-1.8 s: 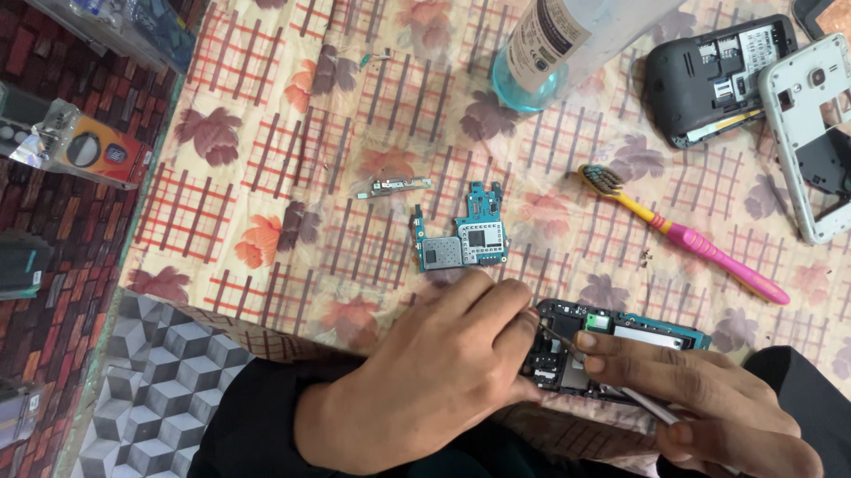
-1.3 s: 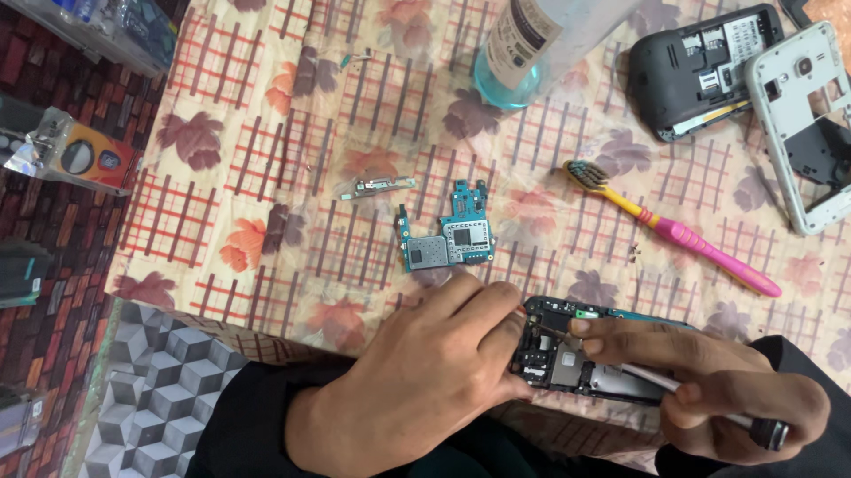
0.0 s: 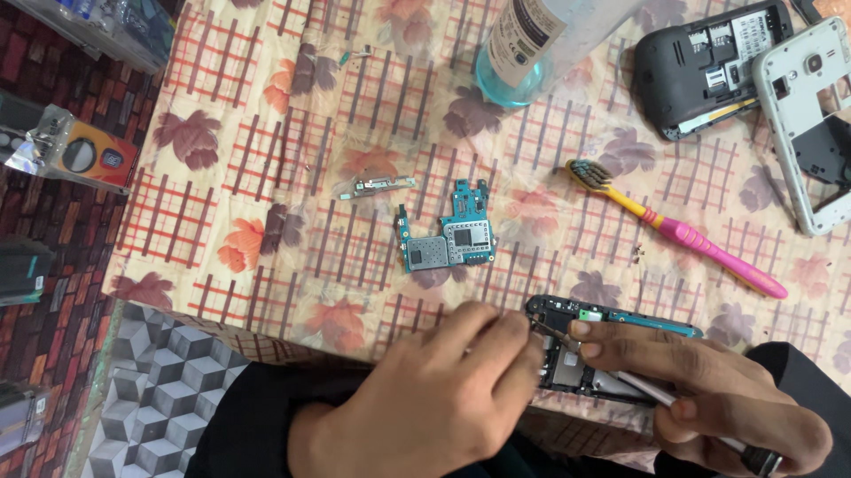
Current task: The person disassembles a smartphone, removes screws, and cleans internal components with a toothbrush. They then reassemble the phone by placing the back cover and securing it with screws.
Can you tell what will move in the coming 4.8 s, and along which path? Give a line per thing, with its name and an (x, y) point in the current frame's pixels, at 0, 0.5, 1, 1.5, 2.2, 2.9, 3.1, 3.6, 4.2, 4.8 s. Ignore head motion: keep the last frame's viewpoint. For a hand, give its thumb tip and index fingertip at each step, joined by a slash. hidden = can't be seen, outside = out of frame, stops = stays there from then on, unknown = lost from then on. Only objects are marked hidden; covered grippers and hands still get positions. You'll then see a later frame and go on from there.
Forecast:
silver precision screwdriver: (646, 389) (638, 393) (634, 401) (625, 403) (622, 400) (635, 402) (628, 405) (612, 416) (616, 414) (665, 372)
left hand: (501, 397)/(512, 347) (519, 394)/(504, 365) (514, 398)/(500, 376) (511, 397)/(497, 376) (508, 402)/(495, 377) (510, 402)/(497, 373) (517, 403)/(503, 373) (510, 398)/(499, 373) (504, 399)/(502, 365) (497, 350)/(510, 315)
right hand: (661, 385)/(696, 379) (649, 384)/(691, 382) (648, 397)/(681, 399) (624, 406)/(658, 429) (629, 398)/(664, 402) (646, 389)/(682, 407) (619, 409)/(661, 433) (609, 413)/(616, 408) (627, 423)/(652, 432) (675, 371)/(701, 359)

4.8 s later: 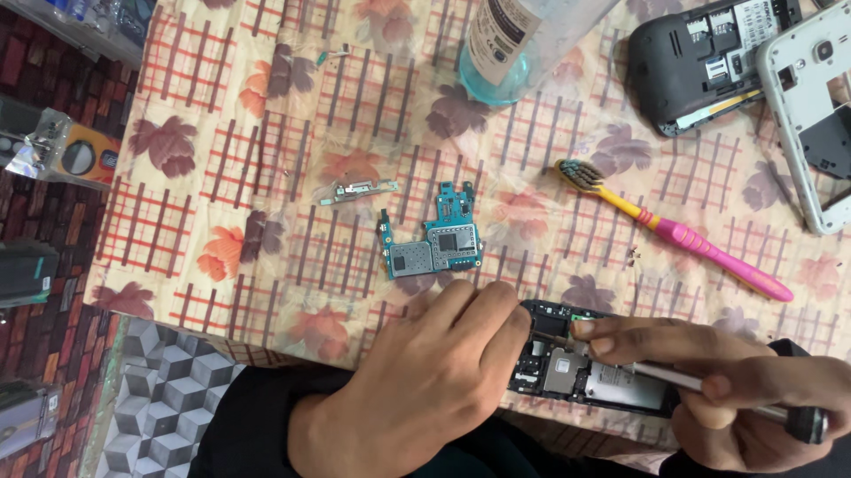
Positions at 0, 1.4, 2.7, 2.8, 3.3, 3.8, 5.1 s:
silver precision screwdriver: (668, 376) (656, 377) (552, 398) (547, 390) (542, 385) (549, 393) (652, 363)
left hand: (493, 351)/(506, 316) (492, 328)/(479, 318) (515, 399)/(517, 305) (513, 399)/(518, 303) (511, 396)/(516, 302) (512, 396)/(521, 305) (516, 408)/(519, 311)
right hand: (679, 375)/(705, 365) (673, 371)/(703, 360) (587, 395)/(545, 402) (586, 391)/(545, 385) (570, 411)/(541, 389) (578, 399)/(547, 395) (683, 365)/(715, 357)

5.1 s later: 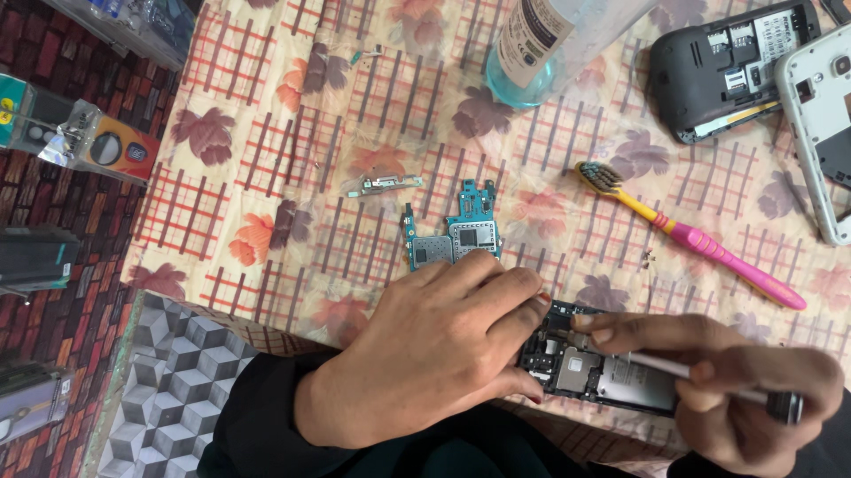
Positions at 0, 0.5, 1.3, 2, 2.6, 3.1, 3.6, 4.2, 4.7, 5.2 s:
silver precision screwdriver: (665, 366) (673, 346) (674, 349) (689, 298) (683, 287) (681, 279) (670, 343) (661, 369) (666, 375) (655, 394)
left hand: (528, 407)/(534, 311) (530, 407)/(537, 310) (534, 392)/(538, 308) (530, 370)/(503, 348) (538, 317)/(526, 311) (529, 315)/(527, 303) (511, 339)/(504, 309) (530, 390)/(525, 300) (538, 415)/(531, 295) (537, 404)/(531, 297)
right hand: (695, 369)/(728, 361) (707, 347)/(725, 333) (726, 331)/(748, 314) (740, 289)/(732, 285) (729, 272)/(720, 271) (735, 270)/(718, 249) (704, 348)/(723, 329) (701, 352)/(728, 349) (701, 376)/(724, 362) (676, 388)/(685, 420)

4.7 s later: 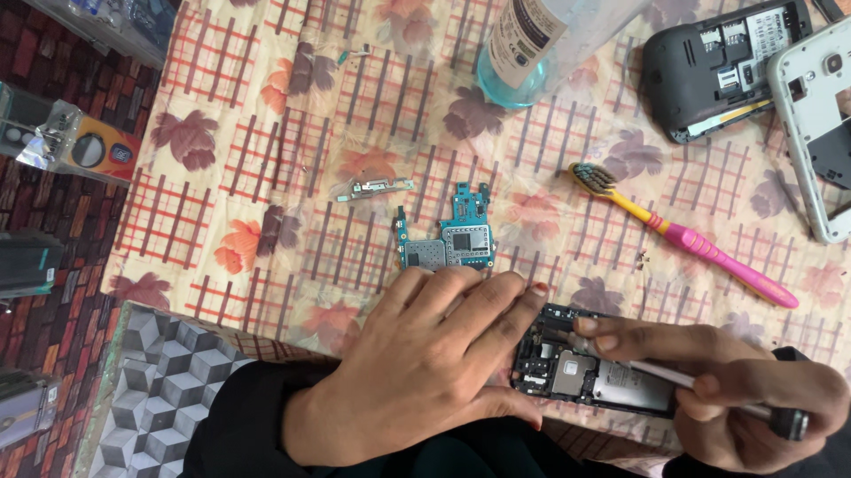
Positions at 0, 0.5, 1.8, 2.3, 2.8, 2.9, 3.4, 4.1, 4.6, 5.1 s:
silver precision screwdriver: (662, 374) (651, 393) (642, 390) (643, 398) (639, 396) (641, 398) (573, 409) (562, 406) (609, 414) (660, 334)
left hand: (535, 417)/(526, 296) (533, 406)/(526, 298) (537, 399)/(516, 301) (532, 398)/(517, 304) (534, 399)/(516, 302) stops
right hand: (697, 375)/(720, 362) (672, 386)/(681, 419) (604, 406)/(593, 376) (661, 389)/(673, 409) (680, 364)/(693, 385) (650, 369)/(614, 373) (599, 397)/(568, 395) (574, 399)/(551, 385) (596, 412)/(599, 381) (698, 347)/(707, 327)

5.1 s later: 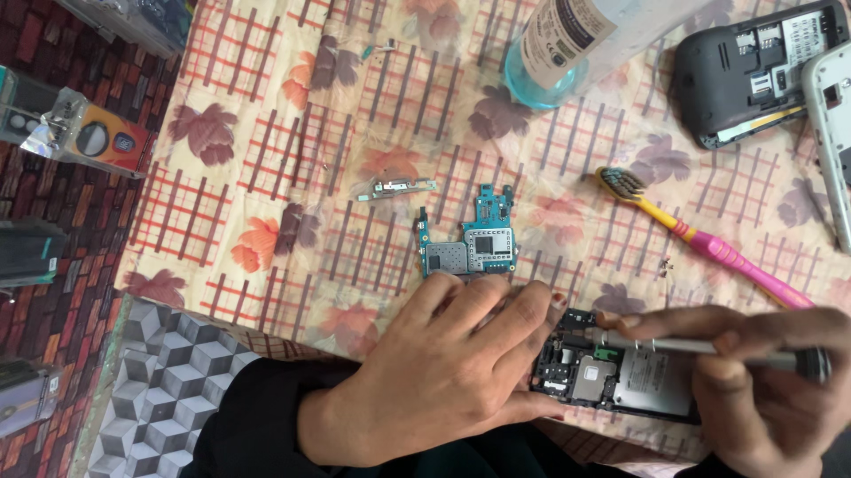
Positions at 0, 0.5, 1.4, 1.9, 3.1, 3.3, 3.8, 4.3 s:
silver precision screwdriver: (685, 345) (676, 402) (673, 385) (633, 361) (616, 368) (609, 366) (621, 366) (612, 370)
left hand: (557, 410)/(536, 310) (551, 409)/(539, 317) (555, 416)/(536, 320) (555, 415)/(545, 315) (547, 413)/(533, 327) (551, 417)/(534, 329) (557, 424)/(548, 325) (555, 423)/(543, 326)
right hand: (727, 360)/(734, 340) (696, 383)/(666, 369) (692, 382)/(712, 360) (665, 379)/(657, 343) (660, 406)/(637, 347) (653, 408)/(629, 345) (658, 393)/(639, 339) (655, 399)/(636, 353)

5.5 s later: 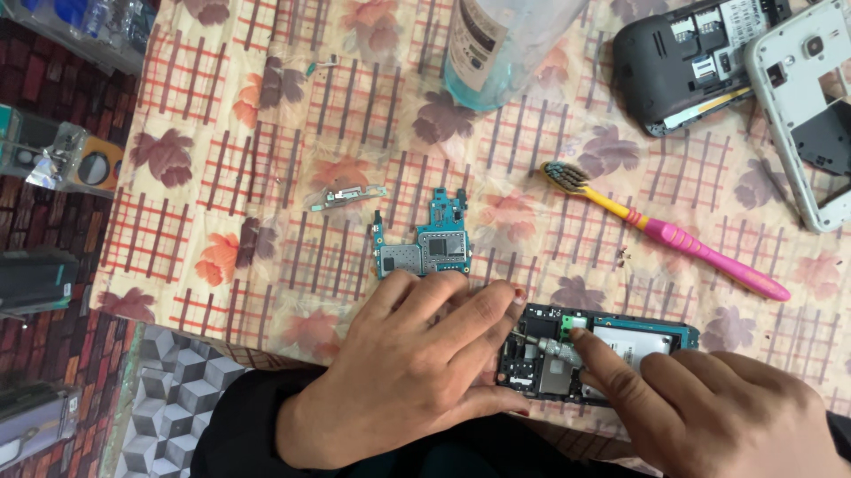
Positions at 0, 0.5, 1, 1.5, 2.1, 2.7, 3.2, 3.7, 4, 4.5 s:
silver precision screwdriver: (569, 353) (591, 357) (605, 356) (617, 340) (605, 333) (571, 350) (611, 328) (604, 368) (661, 412) (679, 402)
left hand: (520, 409)/(505, 307) (524, 412)/(512, 312) (522, 403)/(484, 342) (516, 438)/(482, 341) (500, 431)/(490, 337) (502, 427)/(480, 318) (501, 428)/(497, 355) (538, 421)/(540, 321) (536, 407)/(522, 322) (527, 389)/(513, 310)
right hand: (635, 413)/(597, 335) (644, 393)/(614, 340) (640, 388)/(615, 331) (638, 365)/(622, 312) (623, 352)/(611, 308) (619, 391)/(590, 338) (649, 362)/(630, 304) (650, 396)/(626, 343) (649, 412)/(631, 382) (682, 422)/(670, 405)

